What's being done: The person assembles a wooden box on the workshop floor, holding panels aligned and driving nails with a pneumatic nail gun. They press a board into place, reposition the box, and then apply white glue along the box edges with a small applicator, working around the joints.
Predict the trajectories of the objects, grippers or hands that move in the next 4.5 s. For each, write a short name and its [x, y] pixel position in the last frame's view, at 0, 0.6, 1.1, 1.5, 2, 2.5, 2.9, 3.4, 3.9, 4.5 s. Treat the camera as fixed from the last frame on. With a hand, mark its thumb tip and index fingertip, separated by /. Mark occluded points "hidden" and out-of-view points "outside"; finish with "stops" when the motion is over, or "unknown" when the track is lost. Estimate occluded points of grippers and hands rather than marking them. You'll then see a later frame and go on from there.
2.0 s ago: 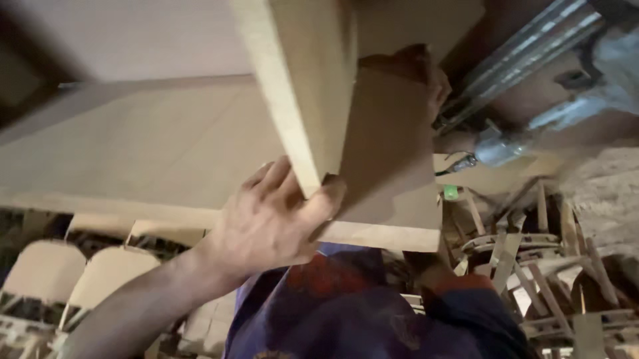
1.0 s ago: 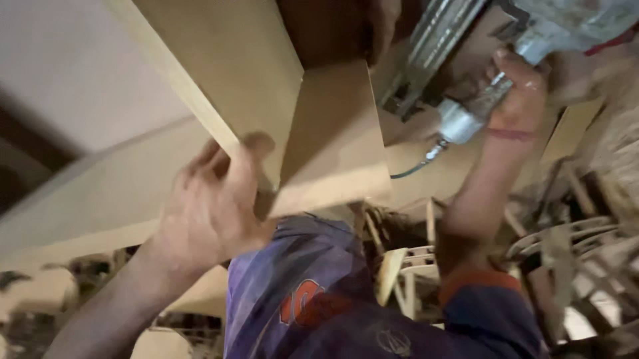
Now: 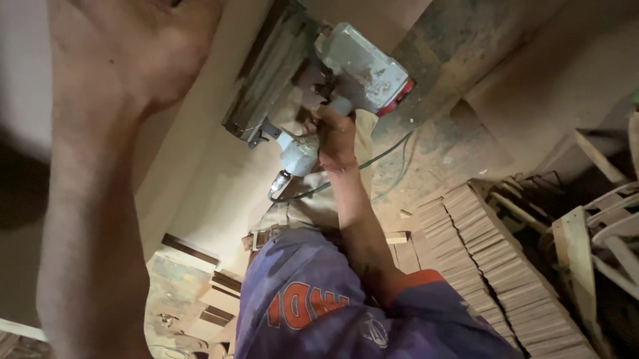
pneumatic nail gun: [324, 85] [323, 84] [358, 85] [410, 31] outside outside outside outside [339, 115] [341, 119]
right hand: [320, 108]/[318, 103] [315, 109]/[316, 105] [351, 132]/[350, 106] [391, 125]/[404, 103] [400, 120]/[409, 102] [396, 115]/[404, 99] [403, 123]/[410, 108] [369, 111]/[374, 89] [315, 157]/[317, 127] [313, 164]/[313, 139]

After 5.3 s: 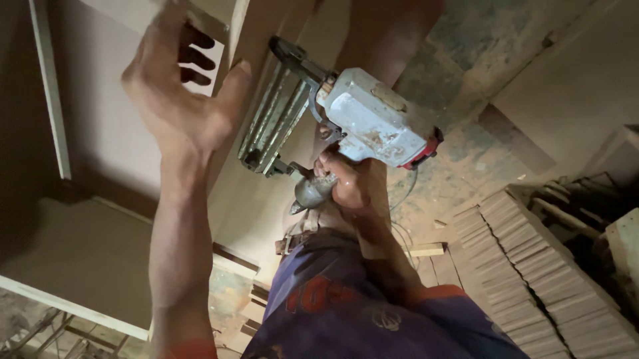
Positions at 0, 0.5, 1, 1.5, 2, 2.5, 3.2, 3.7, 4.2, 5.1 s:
pneumatic nail gun: [341, 120] [343, 118] [338, 116] [348, 118] [343, 108] [446, 67] outside outside outside outside
left hand: [230, 66]/[196, 7] [232, 64]/[220, 64] [221, 60]/[213, 61] [225, 61]/[211, 64] [227, 58]/[211, 67] [249, 50]/[240, 51] [112, 63]/[152, 80] [86, 62]/[99, 80] [146, 75]/[141, 73] outside
right hand: [324, 154]/[324, 147] [336, 158]/[329, 154] [326, 153]/[320, 152] [339, 144]/[334, 152] [337, 135]/[335, 140] [440, 107]/[447, 88] outside outside unknown

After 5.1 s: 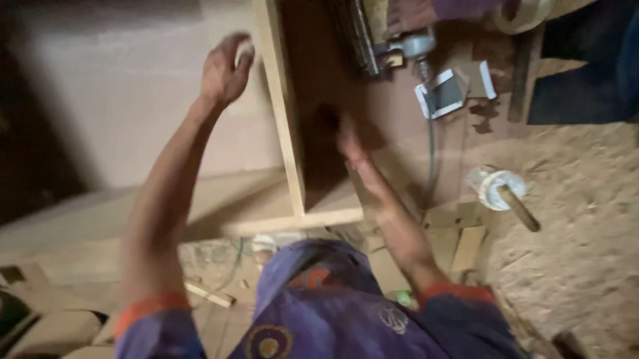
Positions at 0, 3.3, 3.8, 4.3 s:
left hand: [252, 48]/[248, 33] [251, 37]/[239, 28] [247, 34]/[236, 26] [250, 29]/[237, 22]

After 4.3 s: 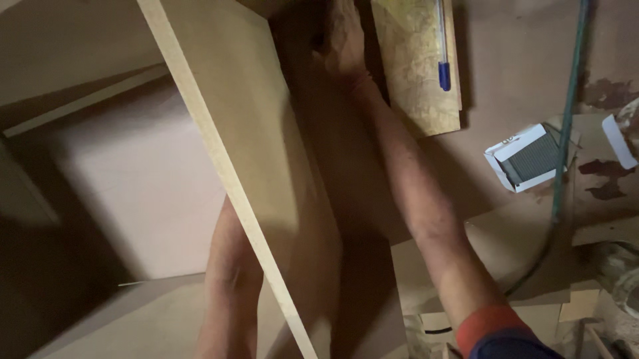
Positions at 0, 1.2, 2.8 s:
left hand: [267, 108]/[256, 99] [265, 92]/[253, 84] unknown
right hand: [295, 31]/outside [310, 16]/outside [304, 15]/outside

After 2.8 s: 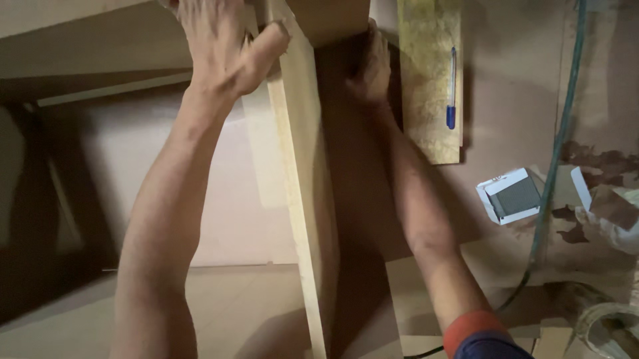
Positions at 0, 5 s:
right hand: [343, 52]/outside [315, 41]/[313, 34]

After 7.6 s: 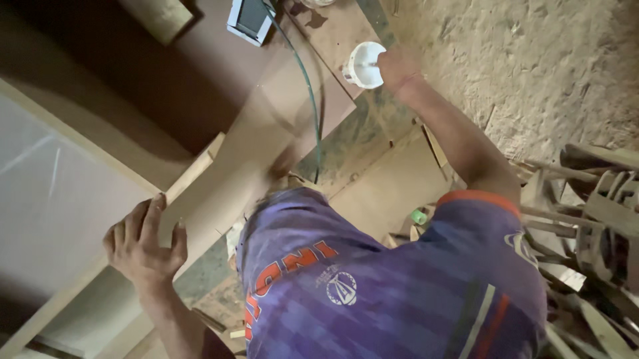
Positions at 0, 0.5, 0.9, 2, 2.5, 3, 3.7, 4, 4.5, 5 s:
wooden glue applicator stick: [377, 65] [382, 113] [372, 101] [355, 114] [205, 197] [144, 241] outside outside outside outside
left hand: [174, 218]/[161, 200] [175, 218]/[164, 202] [173, 217]/[164, 201] [165, 236]/[164, 224] [135, 318]/[133, 311] [127, 322]/[123, 312] outside outside outside outside
right hand: [382, 65]/[383, 64] [369, 95]/[372, 90] [371, 91]/[374, 90] [360, 105]/[356, 97] [246, 166]/[246, 153] [218, 204]/[201, 193] outside outside outside outside

